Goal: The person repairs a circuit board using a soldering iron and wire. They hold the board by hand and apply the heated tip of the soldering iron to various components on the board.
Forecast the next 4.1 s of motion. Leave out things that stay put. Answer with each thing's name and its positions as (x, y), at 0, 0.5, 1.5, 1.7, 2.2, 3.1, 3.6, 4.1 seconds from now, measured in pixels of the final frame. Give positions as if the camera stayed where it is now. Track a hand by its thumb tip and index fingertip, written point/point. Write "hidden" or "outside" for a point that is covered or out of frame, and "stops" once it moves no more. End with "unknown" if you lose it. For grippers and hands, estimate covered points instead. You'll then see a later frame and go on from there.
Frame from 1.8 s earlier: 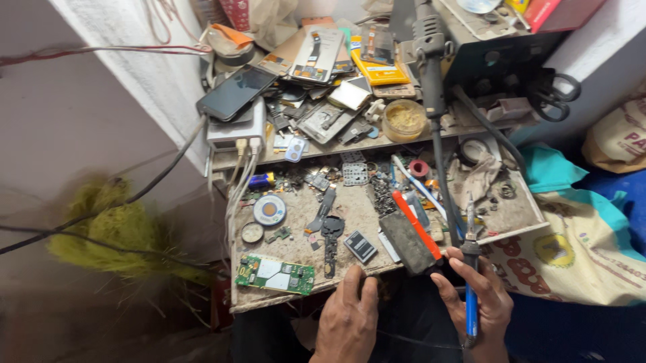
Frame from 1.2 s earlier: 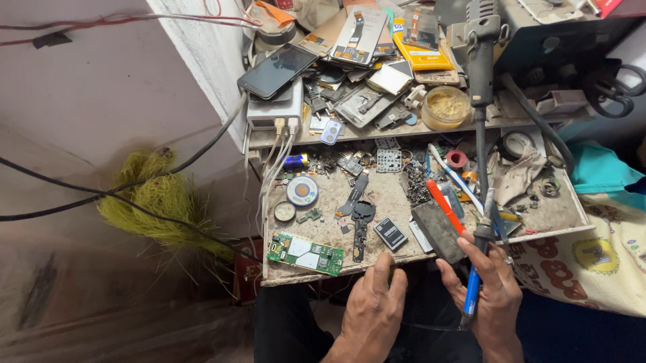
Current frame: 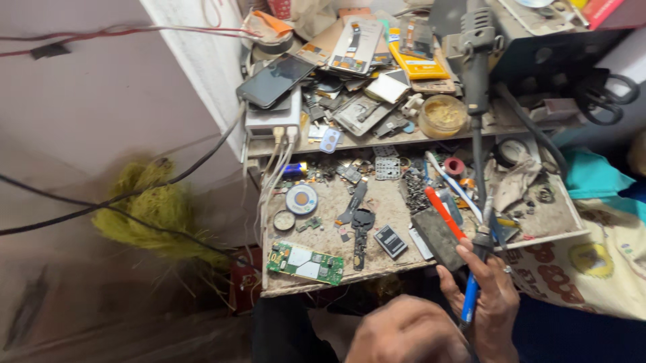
blue-handled soldering iron: (477, 262) (479, 264) (544, 265) (536, 253) (542, 250) (500, 260) (503, 259) (568, 263)
dark gray rectangular block: (437, 238) (437, 238) (437, 238) (437, 238) (437, 238) (437, 238) (448, 237) (496, 232)
left hand: (446, 338)/(440, 328) outside/(498, 360) (439, 247)/(447, 229) (440, 207)/(440, 200) (446, 195)/(453, 195) (451, 180)/(477, 169) (399, 233)/(413, 222) (407, 253)/(398, 237)
right hand: (442, 268)/(463, 248) (442, 267)/(467, 248) (512, 255)/(526, 245) (505, 247)/(521, 234) (511, 243)/(529, 231) (449, 268)/(485, 250) (455, 262)/(487, 247) (505, 261)/(543, 249)

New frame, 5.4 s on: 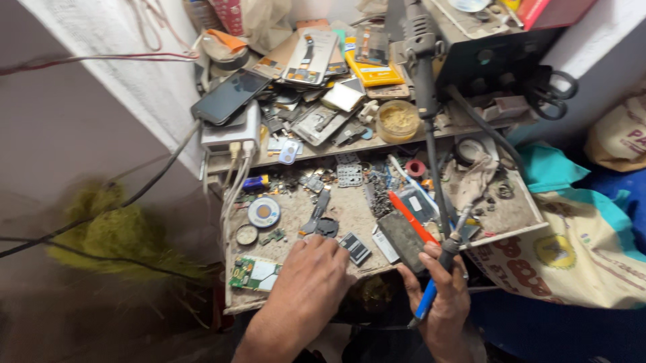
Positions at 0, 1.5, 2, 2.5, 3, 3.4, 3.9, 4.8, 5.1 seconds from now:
blue-handled soldering iron: (442, 264) (457, 277) (453, 277) (454, 276) (437, 277) (376, 273) (354, 284) (415, 279) (404, 282)
small whitish spool of copper wire: hidden hidden hidden (325, 157) (310, 247) (308, 299) (298, 314) (215, 285) (219, 279)
left hand: (354, 282)/(343, 268) (334, 194)/(334, 174) (331, 193)/(330, 182) (329, 169)/(324, 170) (312, 260)/(312, 222) (313, 307)/(316, 275) (315, 324)/(308, 297) (242, 278)/(235, 266) (235, 265)/(228, 257)
right hand: (401, 268)/(425, 253) (414, 281)/(437, 273) (412, 283)/(433, 274) (412, 283)/(433, 274) (402, 280)/(418, 272) (351, 282)/(358, 270) (331, 308)/(334, 291) (419, 287)/(414, 250) (404, 288)/(400, 260)

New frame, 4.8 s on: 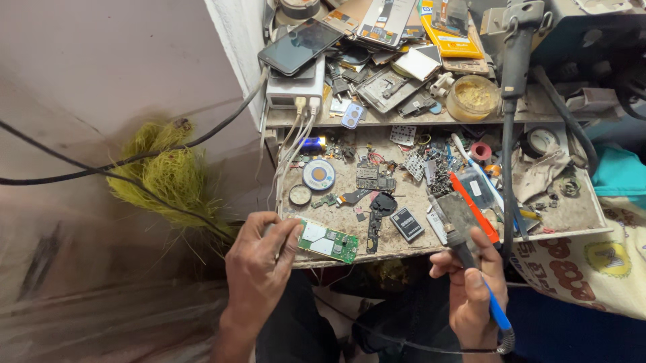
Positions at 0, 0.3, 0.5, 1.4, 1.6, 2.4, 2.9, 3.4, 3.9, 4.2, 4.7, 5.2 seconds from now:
blue-handled soldering iron: (470, 264) (457, 265) (422, 259) (369, 234) (416, 234) (352, 230) (346, 231) (362, 230) (460, 267) (449, 276) (448, 278) (442, 280)
small whitish spool of copper wire: (273, 234) (278, 229) (277, 217) (275, 209) (275, 209) (275, 209) (274, 208) (273, 208) (340, 245) (351, 243) (347, 241) (354, 243)
left hand: (299, 231)/(294, 219) (294, 218)/(289, 209) (291, 207)/(284, 203) (288, 197)/(282, 200) (288, 197)/(282, 200) (287, 195)/(280, 201) (285, 197)/(278, 202) (285, 197)/(278, 203) (354, 234)/(348, 235) (365, 235)/(357, 238) stops
right hand: (476, 272)/(472, 235) (458, 270)/(455, 242) (419, 263)/(420, 240) (364, 231)/(362, 216) (423, 225)/(401, 219) (343, 226)/(343, 211) (336, 225)/(336, 212) (353, 222)/(352, 210) (452, 262)/(452, 248) (443, 273)/(443, 261) (442, 274)/(441, 263) (436, 275)/(436, 265)

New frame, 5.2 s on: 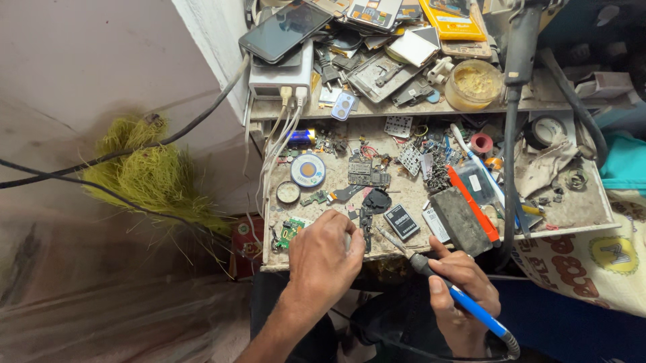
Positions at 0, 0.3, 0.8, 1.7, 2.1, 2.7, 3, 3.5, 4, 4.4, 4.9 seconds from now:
blue-handled soldering iron: (439, 280) (435, 286) (435, 287) (428, 290) (429, 289) (429, 289) (436, 289) (438, 289) (430, 289) (426, 292) (438, 290)
left hand: (358, 232)/(351, 236) (358, 231)/(350, 233) (356, 230)/(349, 233) (357, 232)/(350, 234) (348, 237)/(353, 220) (351, 239)/(350, 230) stops
right hand: (433, 275)/(433, 264) (429, 280)/(429, 269) (427, 282)/(426, 270) (419, 285)/(420, 275) (420, 284)/(420, 274) (419, 284)/(421, 274) (427, 284)/(428, 272) (431, 285)/(431, 272) (423, 284)/(423, 272) (418, 287)/(418, 276) (427, 284)/(428, 272)

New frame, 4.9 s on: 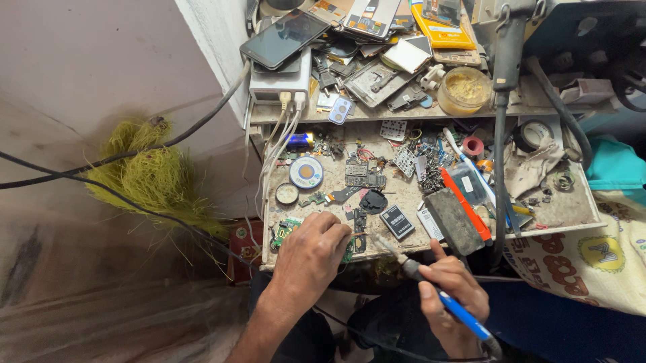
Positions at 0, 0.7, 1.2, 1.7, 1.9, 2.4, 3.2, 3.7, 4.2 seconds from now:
blue-handled soldering iron: (431, 286) (429, 286) (420, 287) (418, 288) (419, 288) (418, 288) (435, 286) (433, 286) (424, 286)
right hand: (421, 281)/(422, 269) (421, 283)/(420, 269) (412, 283)/(413, 271) (410, 284)/(410, 274) (410, 284)/(410, 274) (409, 284)/(410, 275) (428, 284)/(428, 268) (424, 283)/(423, 269) (417, 283)/(416, 269)

